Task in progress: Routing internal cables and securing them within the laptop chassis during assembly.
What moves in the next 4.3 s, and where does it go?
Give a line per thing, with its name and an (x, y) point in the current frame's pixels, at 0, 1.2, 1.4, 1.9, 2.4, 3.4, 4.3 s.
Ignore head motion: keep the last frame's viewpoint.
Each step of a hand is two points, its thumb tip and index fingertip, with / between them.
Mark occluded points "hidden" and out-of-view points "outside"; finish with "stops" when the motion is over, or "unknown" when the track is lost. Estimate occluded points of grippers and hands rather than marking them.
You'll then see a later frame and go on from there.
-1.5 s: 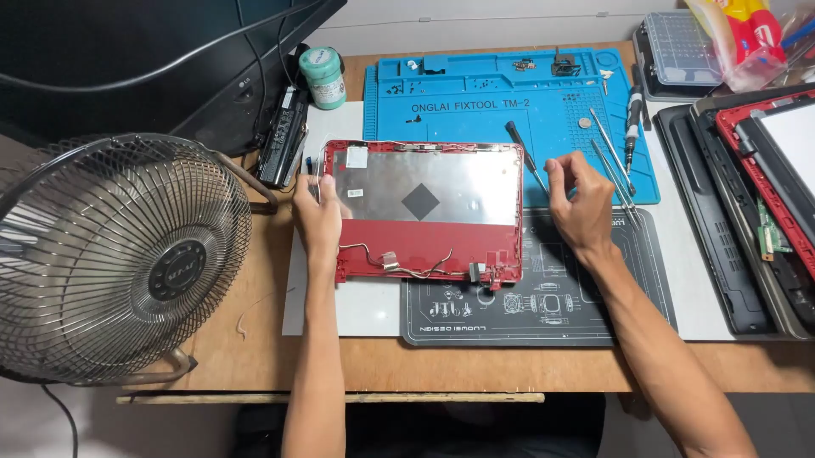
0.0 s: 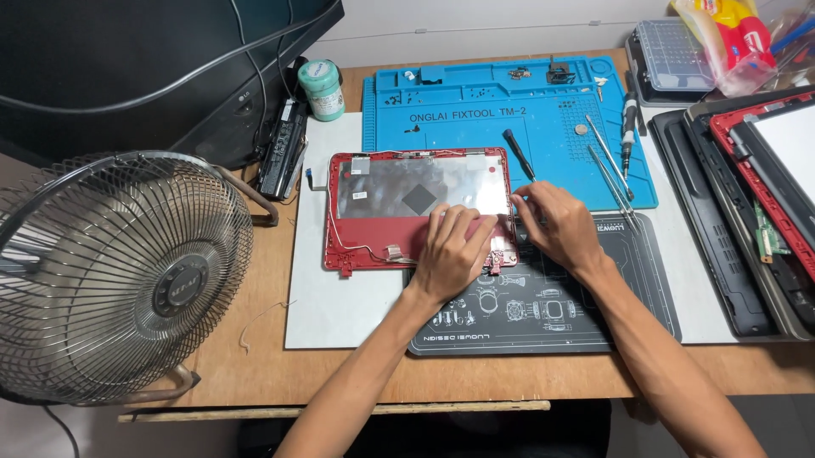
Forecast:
left hand: (488, 233)/(493, 221) (471, 233)/(477, 232) (469, 232)/(476, 232) (469, 234)/(477, 235) (470, 235)/(477, 237) (468, 236)/(478, 236) (424, 221)/(432, 216)
right hand: (514, 199)/(516, 199) (511, 229)/(509, 230) (510, 232)/(510, 232) (514, 228)/(514, 227) (523, 215)/(523, 215) (524, 223)/(523, 222) (489, 254)/(490, 241)

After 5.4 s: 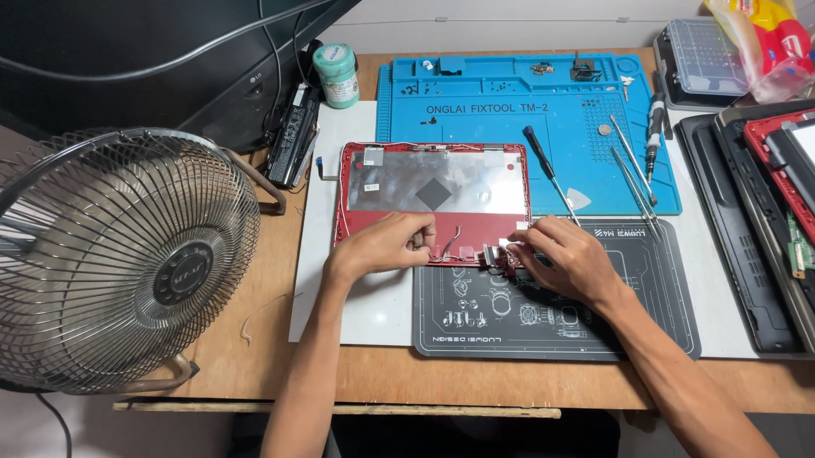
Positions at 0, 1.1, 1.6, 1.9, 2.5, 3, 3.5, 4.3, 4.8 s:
white antenna wire: (348, 232) (354, 227) (359, 227) (359, 227) (362, 232) (362, 236) stops
display cable with connectors: (467, 260) (468, 259) (472, 260) (473, 261) (472, 259) (473, 259) (475, 259) (480, 258) (491, 257)
left hand: (429, 254)/(424, 249) (446, 231)/(448, 229) (462, 259)/(467, 250) (457, 265)/(458, 256) (443, 262)/(443, 260) (452, 259)/(453, 255) (455, 260)/(453, 256) (470, 234)/(469, 232) (489, 269)/(475, 254)

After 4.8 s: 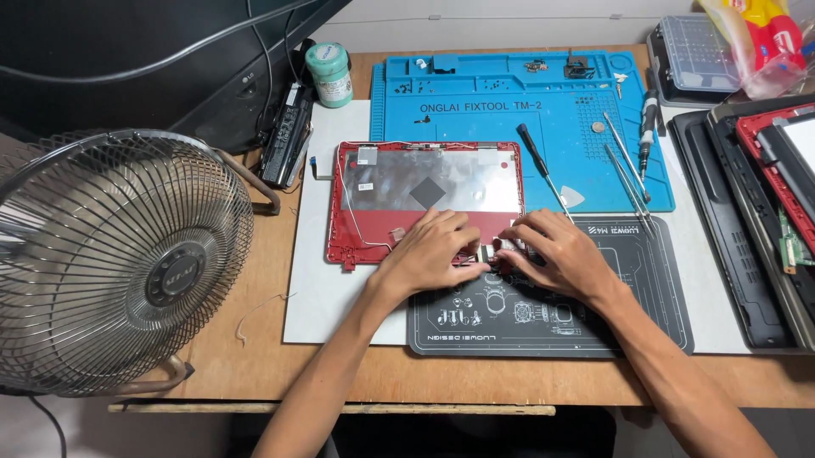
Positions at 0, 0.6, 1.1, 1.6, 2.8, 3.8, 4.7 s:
white antenna wire: (359, 239) (359, 239) (354, 239) hidden (396, 154) stops
display cable with connectors: (484, 256) (479, 256) (477, 258) (459, 255) (460, 254) (491, 248) (485, 250)
left hand: (482, 267)/(468, 253) (464, 270)/(459, 261) (462, 258)/(463, 253) (420, 114)/(425, 103) (441, 212)/(435, 195) (487, 255)/(491, 236) (490, 268)/(494, 251)

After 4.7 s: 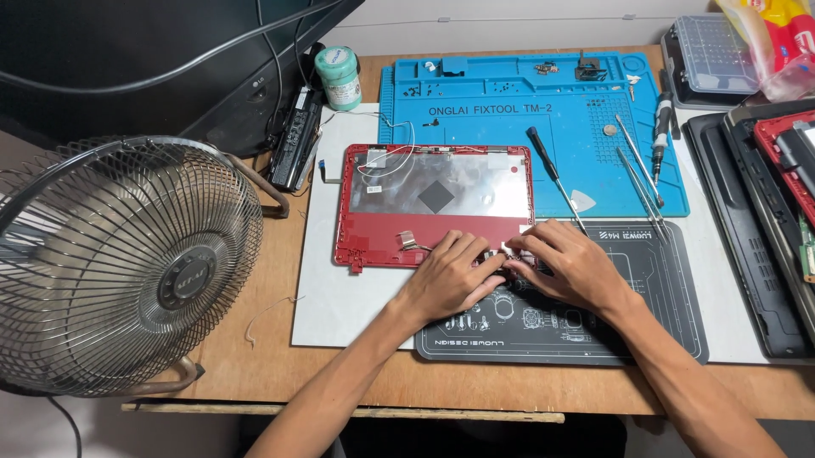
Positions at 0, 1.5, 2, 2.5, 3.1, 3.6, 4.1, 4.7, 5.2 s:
right hand: (509, 264)/(512, 248) (511, 280)/(514, 269) stops

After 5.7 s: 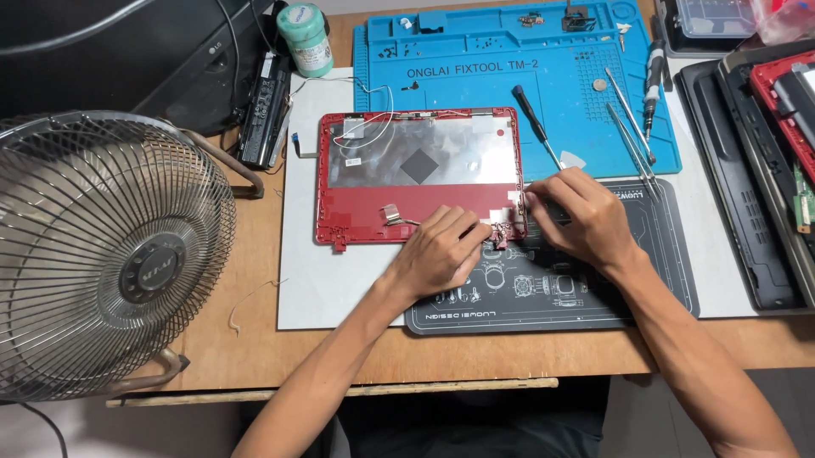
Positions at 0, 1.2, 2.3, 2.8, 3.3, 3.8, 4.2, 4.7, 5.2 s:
display cable with connectors: (492, 234) (468, 229) (496, 224) (492, 224) (495, 223) (491, 222) (493, 213) stops
left hand: (480, 238)/(482, 239) (432, 226)/(441, 214) (459, 224)/(460, 221) (469, 231)/(472, 232) (484, 231)/(476, 239) (478, 222)/(472, 229) (479, 220)/(472, 225) stops
right hand: (529, 197)/(531, 197) (502, 241)/(509, 235) (513, 227)/(521, 225) (511, 226)/(520, 225) (519, 222)/(525, 219) (510, 234)/(513, 226) (506, 222)/(508, 213) stops

